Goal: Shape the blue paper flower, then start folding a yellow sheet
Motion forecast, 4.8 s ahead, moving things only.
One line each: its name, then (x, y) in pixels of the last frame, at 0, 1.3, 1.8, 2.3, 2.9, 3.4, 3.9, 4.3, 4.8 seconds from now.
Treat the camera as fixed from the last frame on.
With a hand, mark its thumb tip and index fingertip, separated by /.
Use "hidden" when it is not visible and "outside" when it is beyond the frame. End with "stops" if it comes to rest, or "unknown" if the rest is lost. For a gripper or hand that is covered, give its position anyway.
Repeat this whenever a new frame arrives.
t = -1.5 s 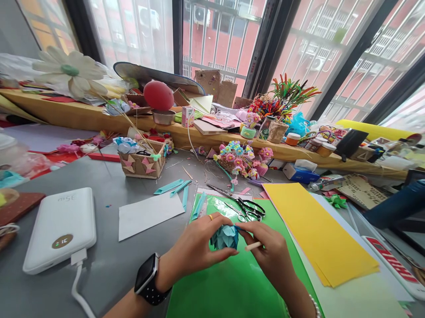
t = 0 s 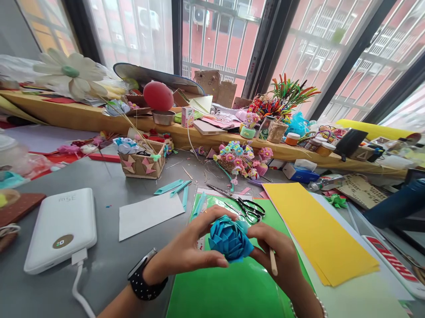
blue paper flower: (230, 239) (218, 240) (223, 227) (225, 232) (235, 238) (235, 240) (235, 239) (236, 240) (239, 238)
thin wooden stick: (272, 254) (250, 267) (257, 259) (266, 249) (263, 248) (268, 252) (270, 256) (270, 259) (272, 256)
left hand: (231, 267)/(238, 222) (225, 219)/(229, 229) (225, 256)/(228, 204) (231, 262)/(232, 209) (234, 265)/(241, 218) (236, 267)/(243, 223) (235, 264)/(242, 222) (232, 266)/(236, 224) (226, 246)/(236, 217)
right hand: (246, 245)/(244, 242) (226, 255)/(223, 256) (235, 244)/(232, 244) (235, 265)/(245, 218) (238, 257)/(242, 216) (237, 253)/(239, 224) (237, 251)/(239, 226) (235, 256)/(240, 224) (237, 258)/(242, 221)

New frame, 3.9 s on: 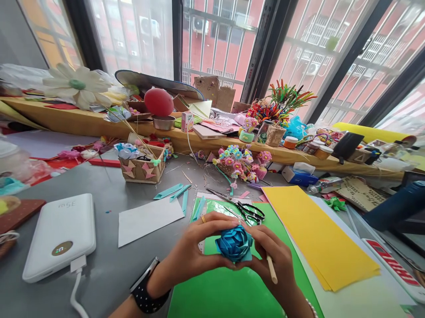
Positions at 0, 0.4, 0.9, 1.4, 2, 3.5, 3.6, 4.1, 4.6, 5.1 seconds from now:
blue paper flower: (234, 244) (236, 245) (238, 242) (238, 243) (234, 244) (211, 217) (207, 212) (197, 221) (200, 225) (209, 215)
thin wooden stick: (269, 261) (269, 263) (271, 261) (272, 265) (269, 264) (272, 256) (272, 257) (271, 257) (284, 242) (260, 226)
left hand: (235, 269)/(241, 226) (231, 271)/(235, 228) (226, 250)/(235, 221) (227, 248)/(232, 226) (232, 274)/(242, 224) (201, 204)/(222, 204) (200, 199)/(220, 201) (199, 204)/(211, 200) (203, 206)/(216, 202) (204, 207)/(211, 202)
right hand: (237, 256)/(238, 230) (235, 261)/(239, 228) (236, 262)/(241, 225) (238, 262)/(241, 227) (235, 265)/(240, 230) (249, 247)/(244, 228) (247, 246)/(243, 227) (250, 245)/(244, 229) (271, 233)/(263, 216) (258, 227)/(251, 209)

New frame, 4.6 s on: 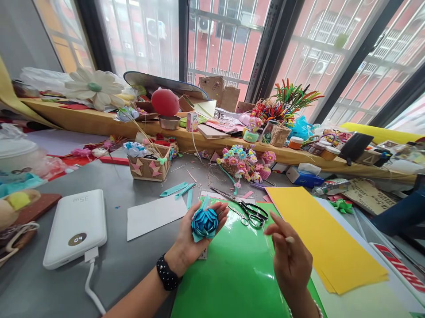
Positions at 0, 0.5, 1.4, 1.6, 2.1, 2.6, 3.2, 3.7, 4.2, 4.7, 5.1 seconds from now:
blue paper flower: (205, 223) (213, 213) (229, 215) (231, 216) (229, 214) (227, 212) (229, 221) (232, 231) (237, 226) stops
thin wooden stick: (288, 241) (264, 225) (260, 228) (261, 227) (263, 229) (261, 230) (259, 240) (259, 248) (262, 245) (267, 244) (269, 244)
left hand: (207, 203)/(220, 200) (209, 205)/(215, 200) (231, 220)/(229, 201) (230, 217)/(230, 202) (229, 220)/(230, 202) (226, 224)/(218, 195) (222, 226)/(231, 207) (221, 234)/(237, 212) (238, 229)/(239, 214) (241, 232)/(236, 210) (242, 237)/(239, 212)
right hand: (275, 232)/(267, 215) (262, 226)/(255, 208) (257, 225)/(252, 222) (257, 223)/(253, 222) (260, 228)/(255, 229) (260, 228)/(254, 230) (252, 239)/(245, 234) (238, 243)/(239, 245) (252, 237)/(246, 240) (249, 235)/(248, 242) (245, 238)/(247, 242)

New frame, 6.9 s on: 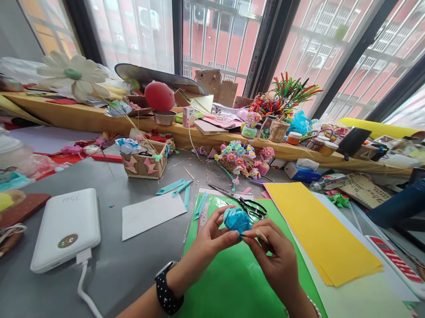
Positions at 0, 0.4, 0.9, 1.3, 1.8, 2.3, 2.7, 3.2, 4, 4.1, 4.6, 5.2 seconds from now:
thin wooden stick: (267, 242) (271, 240) (270, 240) (267, 239) (269, 240) (268, 239) (266, 241) (263, 244) (267, 240) (268, 240) (266, 238) (274, 225)
left hand: (239, 232)/(237, 208) (243, 237)/(236, 208) (244, 240)/(237, 211) (243, 239)/(238, 212) (244, 240)/(238, 214) (245, 242)/(240, 216) (244, 241)/(238, 214) (241, 237)/(236, 212) (243, 237)/(237, 213) (243, 238)/(236, 213) (243, 236)/(237, 213) (227, 222)/(230, 196)
right hand: (247, 237)/(245, 239) (249, 233)/(248, 230) (246, 233)/(249, 236) (248, 231)/(248, 235) (250, 235)/(248, 241) (245, 238)/(247, 241) (247, 233)/(244, 238) (249, 234)/(243, 233) (246, 236)/(243, 236) (249, 233)/(244, 237) (243, 236)/(245, 239) (270, 223)/(259, 209)

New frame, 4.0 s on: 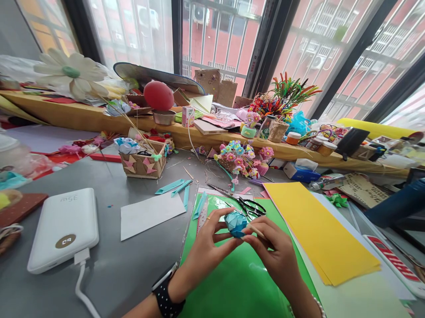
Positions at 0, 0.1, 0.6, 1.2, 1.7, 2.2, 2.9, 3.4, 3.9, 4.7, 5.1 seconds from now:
blue paper flower: (236, 223) (236, 224) (235, 223) (232, 217) (223, 219) (232, 237) (239, 243) (227, 224) (230, 225) (232, 228) (236, 220)
thin wooden stick: (266, 239) (267, 239) (265, 238) (274, 225) (275, 227) (260, 237) (265, 228) (264, 240) (260, 243) (263, 240) (270, 236)
left hand: (242, 236)/(236, 213) (242, 238)/(236, 212) (243, 236)/(237, 213) (226, 222)/(230, 196) (234, 234)/(230, 201) (240, 256)/(242, 223) (244, 267)/(248, 230) (224, 223)/(235, 215) (227, 215)/(236, 209) (230, 217)/(233, 216) (228, 214)/(225, 202)
right hand: (245, 236)/(243, 236) (248, 233)/(243, 236) (242, 235)/(244, 239) (269, 223)/(259, 209) (268, 224)/(259, 209) (245, 238)/(239, 225) (258, 229)/(246, 226) (255, 242)/(250, 241) (247, 244)/(245, 232) (243, 239)/(246, 241) (244, 231)/(244, 236)

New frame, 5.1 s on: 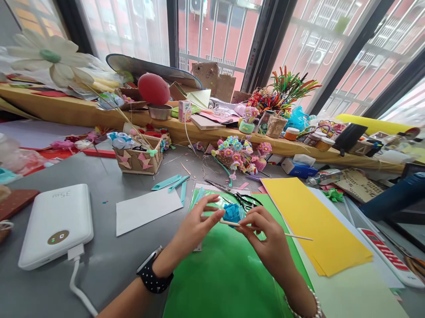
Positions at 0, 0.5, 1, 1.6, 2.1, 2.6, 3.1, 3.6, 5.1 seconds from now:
blue paper flower: (232, 215) (230, 218) (228, 218) (225, 224) (225, 218) (223, 222) (230, 220) (224, 221) (226, 220)
thin wooden stick: (266, 231) (264, 231) (265, 235) (270, 234) (268, 239) (267, 245) (268, 239) (257, 236) (256, 235)
left hand: (224, 209)/(222, 197) (231, 230)/(232, 232) (230, 227)/(229, 229) (226, 225)/(229, 226) (227, 223)/(233, 226) (230, 223)/(235, 229) (222, 211)/(224, 200) (224, 206)/(233, 208) (220, 207)/(231, 208)
right hand: (240, 226)/(241, 230) (234, 227)/(233, 232) (232, 227)/(228, 229) (234, 226)/(227, 224) (232, 223)/(234, 232) (233, 229)/(231, 235) (236, 224)/(235, 231) (235, 232)/(231, 234) (232, 236)/(231, 239)

